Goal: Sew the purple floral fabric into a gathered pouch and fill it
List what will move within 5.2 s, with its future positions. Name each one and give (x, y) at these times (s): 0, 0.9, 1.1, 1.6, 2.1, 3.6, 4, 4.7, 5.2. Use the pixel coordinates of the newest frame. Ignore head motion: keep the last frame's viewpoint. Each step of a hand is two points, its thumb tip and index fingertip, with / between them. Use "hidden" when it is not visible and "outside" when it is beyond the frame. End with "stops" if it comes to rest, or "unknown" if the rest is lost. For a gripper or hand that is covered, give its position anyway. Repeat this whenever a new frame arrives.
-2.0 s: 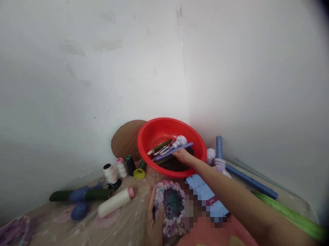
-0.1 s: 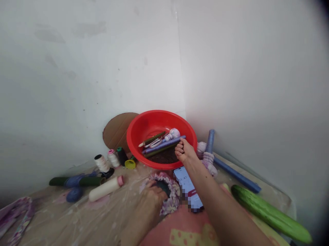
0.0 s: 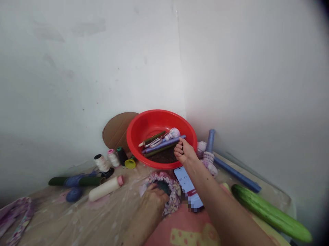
purple floral gathered fabric pouch: (163, 191) (156, 192) (155, 192) (158, 196) (157, 196) (154, 199) (154, 198) (156, 192) (156, 193)
right hand: (180, 138)/(182, 144) (154, 166)/(155, 175) (153, 169)/(156, 178) (152, 178)/(154, 185) (150, 181)/(151, 187) (149, 180)/(150, 187) (151, 166)/(150, 177) unknown

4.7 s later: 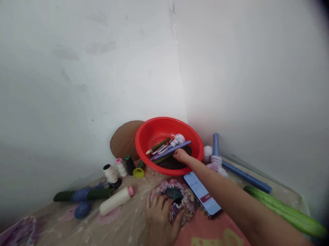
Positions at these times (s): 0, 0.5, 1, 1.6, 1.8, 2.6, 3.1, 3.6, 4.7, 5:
left hand: (181, 209)/(176, 202) (181, 209)/(175, 202) (182, 210)/(178, 203) (180, 212)/(182, 215) (179, 212)/(182, 216) (181, 213)/(183, 213) (181, 213)/(184, 214) (180, 213)/(183, 212) (180, 213)/(182, 216) (181, 213)/(182, 216)

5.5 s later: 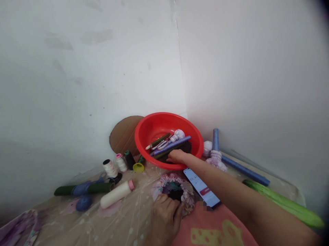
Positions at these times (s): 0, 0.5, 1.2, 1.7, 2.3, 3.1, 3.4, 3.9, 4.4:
right hand: (168, 161)/(172, 161) (174, 140)/(175, 145) (163, 163)/(168, 171) (164, 172)/(167, 181) (162, 176)/(168, 184) (161, 180)/(167, 191) (160, 181)/(169, 188) (159, 169)/(168, 177) (172, 154)/(175, 154)

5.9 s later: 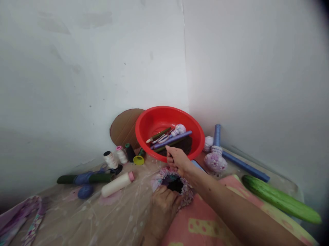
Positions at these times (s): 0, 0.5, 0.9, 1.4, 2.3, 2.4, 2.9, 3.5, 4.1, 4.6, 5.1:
right hand: (167, 147)/(169, 155) (164, 163)/(168, 172) (163, 168)/(168, 174) (167, 174)/(169, 178) (162, 172)/(165, 181) (163, 174)/(165, 181) (161, 176)/(164, 180) (159, 171)/(165, 180) (171, 132)/(173, 140) (178, 147)/(179, 145) (171, 151)/(173, 151)

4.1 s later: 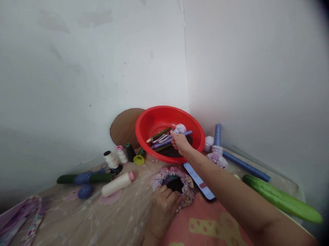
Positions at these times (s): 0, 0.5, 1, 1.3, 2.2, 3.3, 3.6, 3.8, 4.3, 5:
right hand: (171, 132)/(173, 140) (178, 146)/(179, 145) (171, 151)/(173, 151) (173, 143)/(174, 145) (164, 158)/(169, 166) (167, 176)/(169, 179) (168, 180)/(167, 182) stops

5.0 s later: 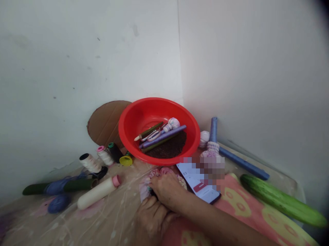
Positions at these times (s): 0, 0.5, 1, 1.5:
left hand: (174, 212)/(172, 212) (171, 210)/(171, 211) (170, 213)/(169, 209) (167, 210)/(169, 210)

